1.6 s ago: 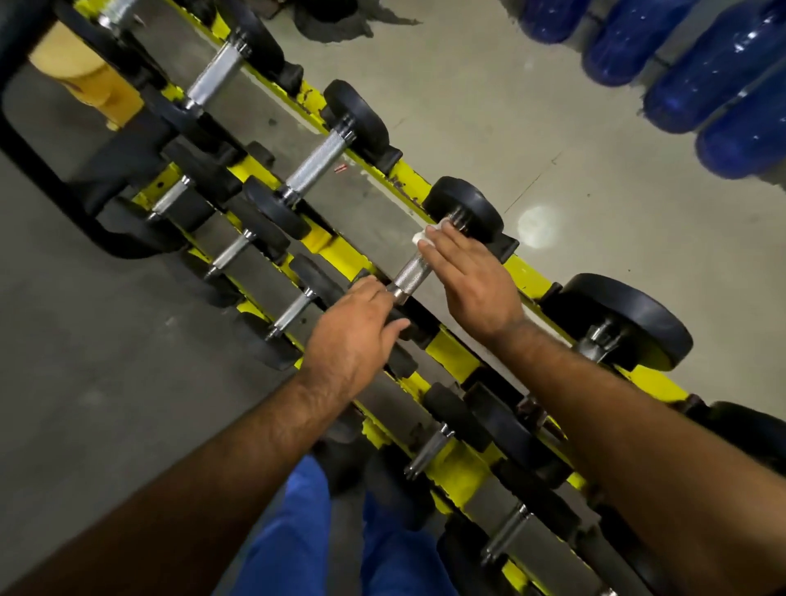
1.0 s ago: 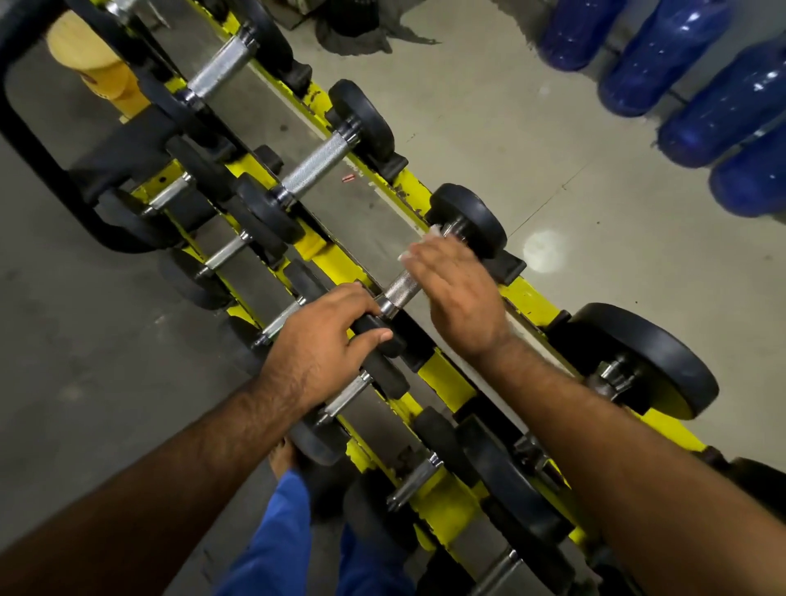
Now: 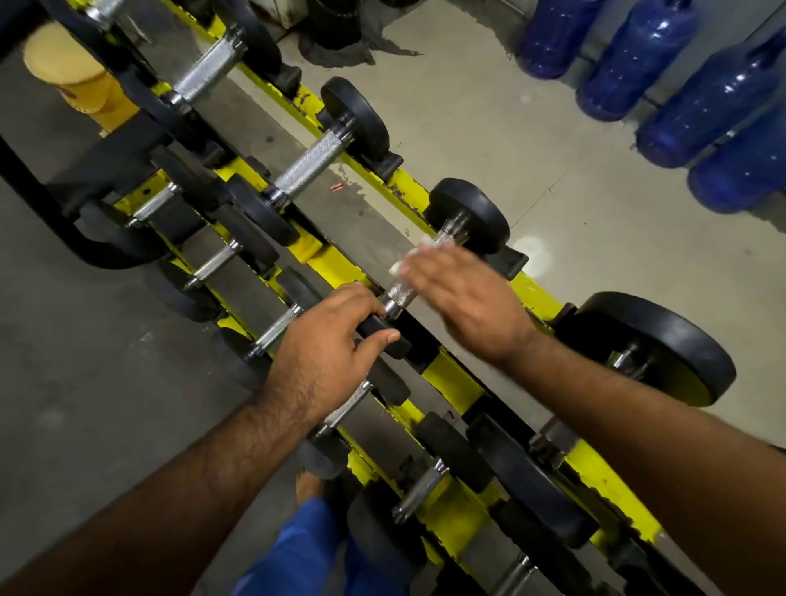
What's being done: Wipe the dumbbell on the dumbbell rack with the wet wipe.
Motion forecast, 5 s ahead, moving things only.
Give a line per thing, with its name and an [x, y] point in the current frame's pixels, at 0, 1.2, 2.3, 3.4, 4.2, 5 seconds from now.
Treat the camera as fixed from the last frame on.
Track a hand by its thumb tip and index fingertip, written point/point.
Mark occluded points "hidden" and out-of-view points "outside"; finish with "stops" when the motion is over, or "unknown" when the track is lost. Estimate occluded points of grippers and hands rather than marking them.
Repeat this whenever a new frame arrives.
white wet wipe: [411, 259] [408, 271] [448, 240] [428, 268] hidden hidden
left hand: [396, 332]/[380, 318] [388, 334]/[386, 314] [368, 324]/[375, 299] [386, 338]/[387, 309] [388, 345]/[388, 317] [386, 345]/[387, 318]
right hand: [438, 281]/[411, 260] [424, 289]/[405, 271] [444, 281]/[430, 257] [422, 289]/[412, 289] [433, 280]/[429, 280] [419, 287]/[415, 295]

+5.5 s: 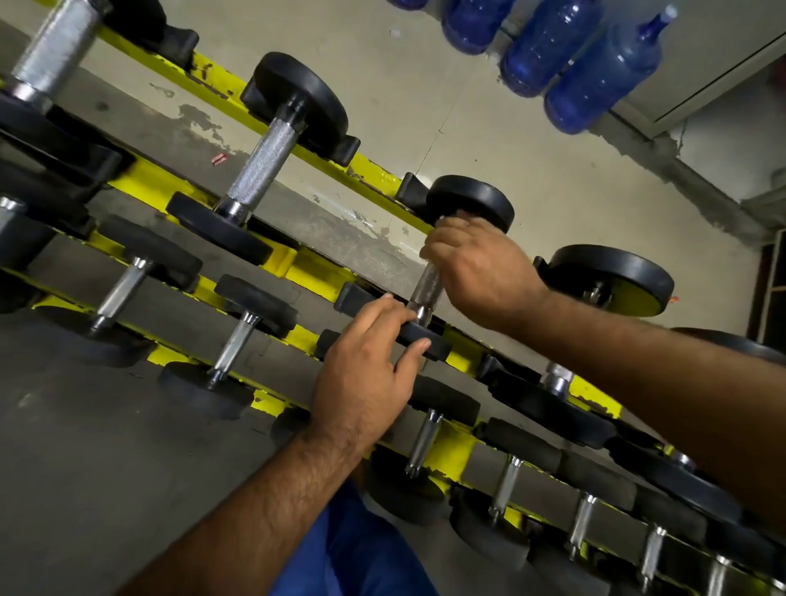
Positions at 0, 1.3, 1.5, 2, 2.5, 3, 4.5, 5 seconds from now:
white wet wipe: hidden [428, 259] [431, 261] [438, 234] [440, 219] [416, 259] [436, 225] [435, 229]
left hand: [420, 339]/[409, 313] [382, 336]/[388, 305] [385, 340]/[397, 309] [390, 339]/[427, 317] [436, 341]/[411, 310] [428, 335]/[401, 310] [422, 336]/[405, 311] [433, 350]/[415, 322]
right hand: [440, 256]/[423, 252] [455, 272]/[419, 267] [453, 268]/[422, 264] [462, 248]/[439, 228] [455, 250]/[434, 226] [439, 283]/[411, 263] [441, 265]/[422, 238] [433, 266]/[427, 269]

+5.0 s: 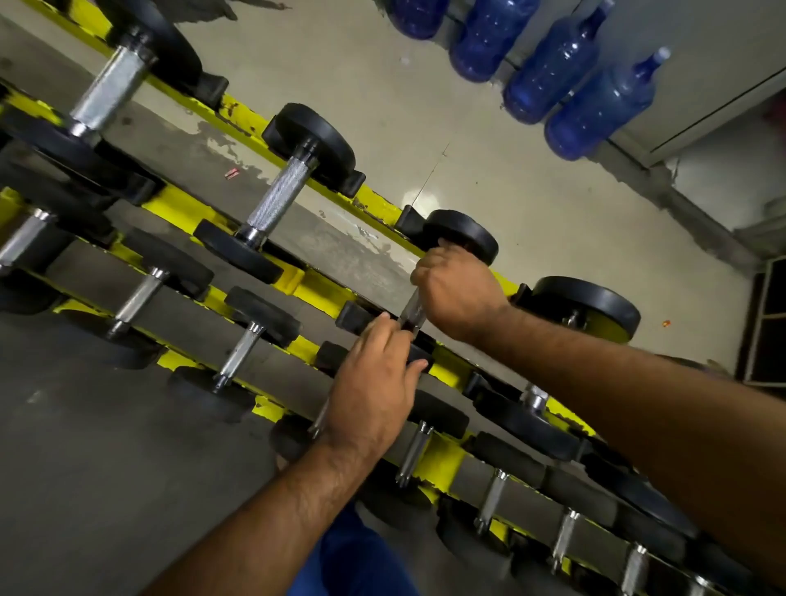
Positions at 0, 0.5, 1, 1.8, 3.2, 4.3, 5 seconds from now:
white wet wipe: [429, 258] [428, 261] [428, 263] [400, 296] [592, 393] [561, 342] [553, 369]
left hand: [422, 367]/[407, 341] [423, 364]/[406, 340] [422, 363]/[405, 341] [407, 349]/[392, 326] [586, 452]/[551, 425] [582, 437]/[544, 418] [585, 437]/[547, 419]
right hand: [426, 291]/[421, 293] [417, 292]/[410, 296] [440, 284]/[417, 274] [413, 336]/[391, 320] [617, 403]/[588, 388] [589, 357]/[558, 336] [572, 392]/[538, 375]

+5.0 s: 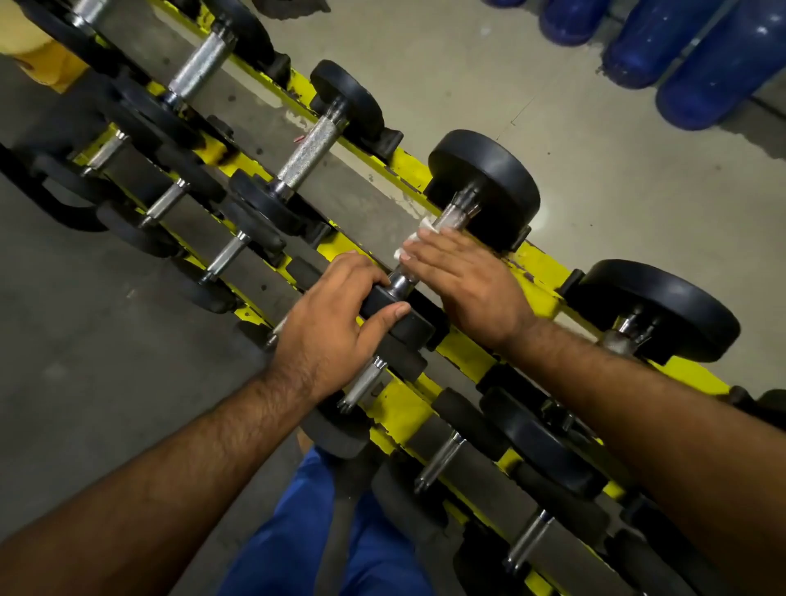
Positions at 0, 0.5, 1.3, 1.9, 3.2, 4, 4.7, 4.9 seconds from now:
white wet wipe: [415, 241] [419, 234] [440, 214] [438, 220] [446, 233] [436, 240] hidden hidden
left hand: [406, 301]/[384, 287] [404, 302]/[384, 284] [407, 304]/[382, 285] [418, 313]/[387, 293] [398, 315]/[385, 282] stops
right hand: [430, 267]/[408, 253] [432, 263]/[410, 243] [469, 246]/[438, 214] [450, 259]/[427, 236] [427, 276]/[420, 271] [426, 286]/[410, 280] [422, 270]/[418, 265] [433, 253]/[426, 255]

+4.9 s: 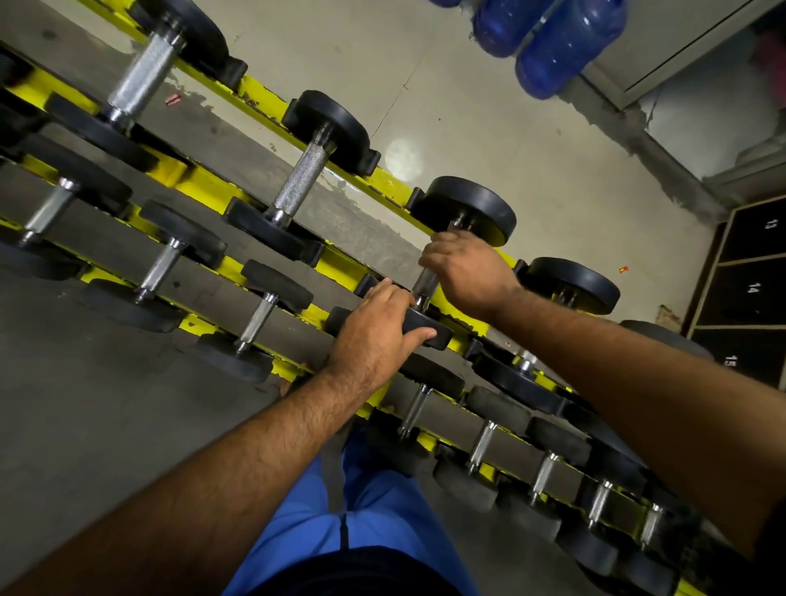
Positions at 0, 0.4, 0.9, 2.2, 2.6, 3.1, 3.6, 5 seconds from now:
left hand: [434, 328]/[409, 300] [434, 328]/[407, 303] [430, 324]/[404, 300] [391, 328]/[412, 310] [448, 332]/[417, 307] [442, 325]/[421, 305] stops
right hand: [439, 268]/[425, 266] [426, 307]/[410, 296] [435, 280]/[421, 267] [477, 280]/[454, 257] [460, 261]/[444, 235] [447, 270]/[426, 252] [450, 261]/[435, 241] [450, 262]/[432, 239]

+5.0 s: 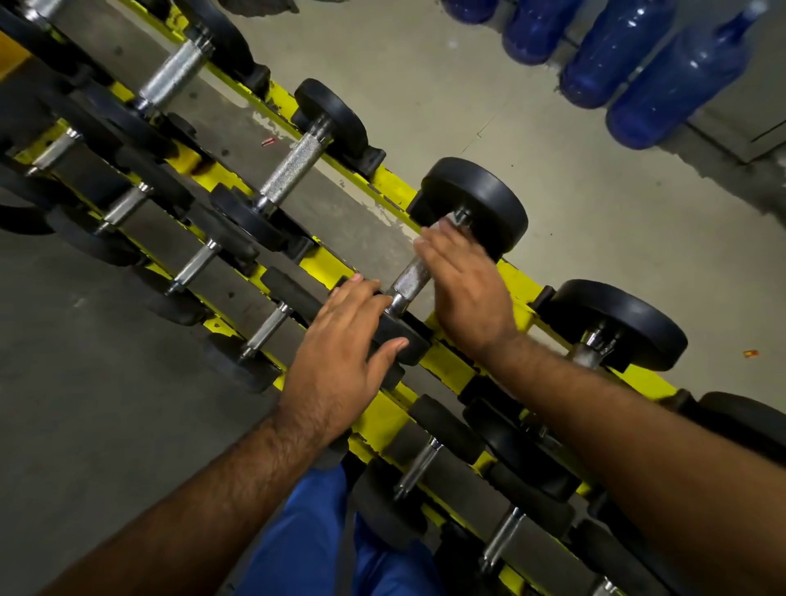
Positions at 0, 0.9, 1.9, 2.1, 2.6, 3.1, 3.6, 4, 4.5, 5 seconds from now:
white wet wipe: [440, 225] hidden [427, 248] [412, 258] [409, 259] [406, 259] [423, 239] [448, 268] [484, 312] [530, 366]
thick black dumbbell with chrome handle: [425, 262] [414, 255] [419, 254] [418, 252] [417, 251] [416, 254] [416, 256] [415, 255] [426, 256] [452, 291]
left hand: [401, 339]/[386, 303] [382, 319]/[372, 287] [395, 330]/[378, 288] [393, 332]/[378, 291] [393, 330]/[377, 284] [392, 331]/[377, 287] [389, 326]/[372, 293] [385, 324]/[370, 295] [376, 315]/[353, 283] [467, 403]/[442, 369]
right hand: [442, 270]/[422, 241] [440, 259]/[422, 251] [421, 282]/[404, 281] [410, 304]/[395, 295] [416, 267]/[410, 275] [392, 303]/[389, 301] [425, 280]/[405, 265] [411, 293]/[394, 287] [440, 280]/[401, 274] [556, 370]/[513, 358]

